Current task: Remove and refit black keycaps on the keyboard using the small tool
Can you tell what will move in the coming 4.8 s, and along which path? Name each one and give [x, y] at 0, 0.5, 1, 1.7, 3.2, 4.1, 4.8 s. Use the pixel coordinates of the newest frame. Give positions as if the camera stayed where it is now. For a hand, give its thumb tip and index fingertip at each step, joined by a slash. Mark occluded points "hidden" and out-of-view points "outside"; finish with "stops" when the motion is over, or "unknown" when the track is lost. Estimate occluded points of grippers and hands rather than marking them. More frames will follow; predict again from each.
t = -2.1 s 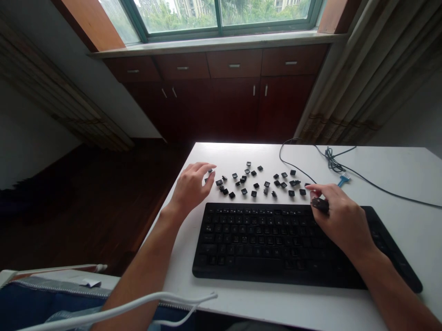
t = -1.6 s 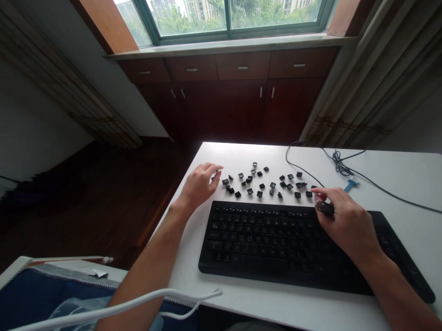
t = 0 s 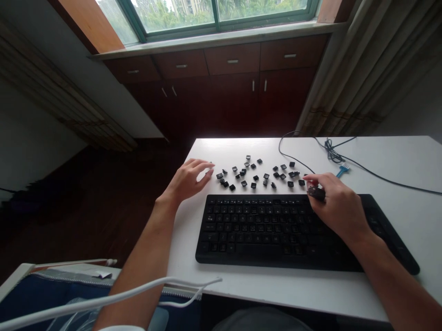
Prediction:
small black and metal tool: [317, 193] [309, 194] [239, 159] [295, 205] [292, 275] [289, 270] [288, 270]
black keycap: [253, 185] [253, 185] [253, 185] [253, 185] [253, 185] [253, 185] [269, 204]
left hand: [211, 173]/[216, 167] [208, 169]/[216, 163] [205, 167]/[212, 160] [214, 169]/[220, 163] [231, 250]/[236, 233] [251, 188]/[253, 178] [268, 207]/[275, 202]
right hand: [312, 189]/[306, 179] [299, 188]/[296, 179] [233, 169]/[235, 166] [291, 202]/[269, 188] [279, 257]/[268, 239] [277, 252]/[268, 233] [277, 251]/[268, 233]

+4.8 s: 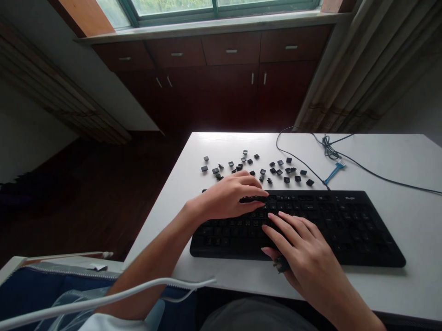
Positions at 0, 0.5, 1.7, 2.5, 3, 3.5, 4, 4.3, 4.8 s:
small black and metal tool: [282, 264] [327, 287] [350, 217] [303, 200] [318, 197] [316, 201] [318, 201] [309, 204] [303, 213]
black keycap: [264, 200] [272, 214] [271, 213] hidden hidden hidden hidden hidden hidden
left hand: [263, 203]/[270, 198] [276, 223]/[268, 215] [271, 220]/[273, 216] [256, 199]/[263, 195] [244, 171]/[250, 165] [248, 176]/[253, 172] [219, 159]/[224, 152] [219, 162]/[227, 159] [225, 164]/[228, 159]
right hand: [271, 246]/[263, 228] [304, 257]/[295, 248] [312, 198]/[329, 229] [276, 185]/[293, 218] [271, 183]/[289, 218] [278, 183]/[294, 216] [283, 187]/[302, 215] [284, 194]/[305, 210] [285, 202]/[299, 213]

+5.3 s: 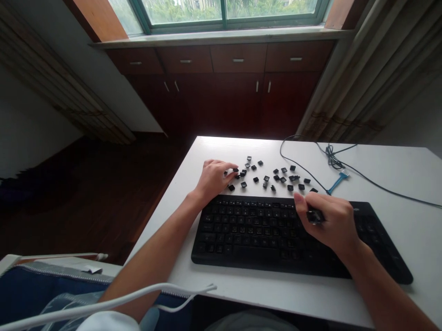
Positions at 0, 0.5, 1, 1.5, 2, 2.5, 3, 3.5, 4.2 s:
small black and metal tool: [315, 216] [305, 221] [301, 231] [305, 237] [313, 249] [313, 247] [370, 237] [315, 243] [319, 245]
black keycap: [235, 170] [263, 192] [273, 212] [277, 213] [279, 216] [286, 223] [289, 222] [287, 222] [290, 225]
left hand: [237, 173]/[239, 168] [264, 199]/[266, 186] [272, 220]/[274, 201] [278, 226]/[281, 202] [276, 219]/[280, 214] [281, 233]/[284, 227] [281, 233]/[286, 224] [281, 232]/[286, 226] [284, 245]/[288, 235]
right hand: [295, 202]/[312, 217] [289, 211]/[279, 200] [284, 219]/[273, 211] [297, 223]/[279, 214] [312, 237]/[290, 229] [318, 240]/[291, 227] [319, 218]/[331, 233] [305, 234]/[291, 224] [309, 234]/[292, 228]

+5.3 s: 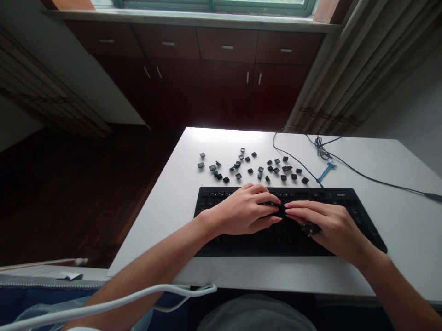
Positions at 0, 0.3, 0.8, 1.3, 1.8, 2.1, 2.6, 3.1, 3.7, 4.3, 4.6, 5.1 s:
small black and metal tool: [311, 229] [307, 230] [310, 231] [353, 195] [323, 196] [314, 205] [309, 198] [340, 186] [314, 183] [320, 184] [314, 185] [304, 194]
left hand: [280, 224]/[281, 214] [280, 224]/[281, 213] [280, 232]/[282, 222] [281, 234]/[283, 221] [282, 234]/[283, 222] [283, 233]/[281, 223] [284, 229]/[279, 220] [276, 207]/[273, 208] [224, 160]/[226, 151] [228, 169]/[232, 165] [231, 168]/[233, 163] [238, 173]/[238, 167]
right hand: [307, 219]/[287, 212] [309, 222]/[285, 213] [303, 222]/[287, 214] [327, 179]/[343, 213] [294, 183]/[306, 211] [287, 191]/[297, 219] [283, 190]/[292, 214] [314, 169]/[324, 199] [300, 178]/[307, 179] [306, 178]/[311, 173] [305, 180]/[303, 171] [294, 190]/[293, 184]

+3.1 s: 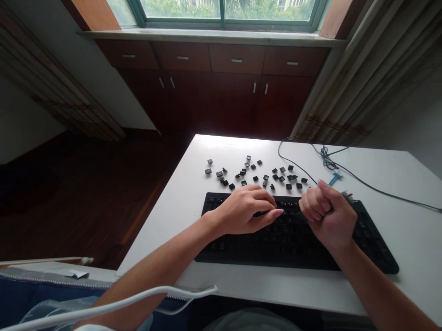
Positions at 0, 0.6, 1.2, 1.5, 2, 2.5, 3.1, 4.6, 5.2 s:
small black and metal tool: [347, 198] [321, 193] [326, 194] [321, 195] [310, 204] [304, 203] [292, 222] [291, 252] [288, 260]
left hand: [282, 216]/[278, 217] [231, 167]/[233, 159] [235, 176]/[239, 172] [238, 176]/[240, 170] [244, 180]/[245, 174] [248, 186]/[250, 181] [252, 187]/[252, 184] [249, 246]/[252, 219] [243, 242]/[240, 221]
right hand: [320, 180]/[330, 210] [306, 188]/[313, 188] [312, 187]/[317, 183] [311, 190]/[309, 181] [300, 199]/[298, 194] [302, 202]/[291, 187] [298, 219]/[278, 202] [299, 247]/[272, 231] [279, 245]/[270, 234]

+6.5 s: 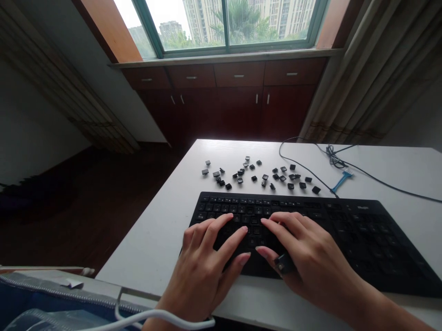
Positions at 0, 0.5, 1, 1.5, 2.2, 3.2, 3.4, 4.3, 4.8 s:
small black and metal tool: [284, 264] [292, 277] [292, 278] [286, 261] [277, 253] [276, 254] [277, 253] [288, 248] [328, 261]
black keycap: [247, 158] [247, 158] [247, 158] [247, 158] [247, 158] [252, 159] [253, 161] [255, 216] [256, 219]
left hand: [238, 251]/[246, 228] [232, 247]/[238, 222] [239, 253]/[247, 230] [233, 248]/[237, 223] [230, 248]/[235, 225] [252, 163]/[254, 159] [253, 164]/[255, 161] [249, 220]/[263, 218] [252, 225]/[263, 220]
right hand: [267, 250]/[262, 223] [273, 262]/[262, 245] [270, 264]/[261, 244] [268, 248]/[264, 224] [263, 242]/[256, 223] [264, 240]/[256, 222] [265, 240]/[256, 223] [274, 233]/[275, 237] [296, 232]/[305, 250]

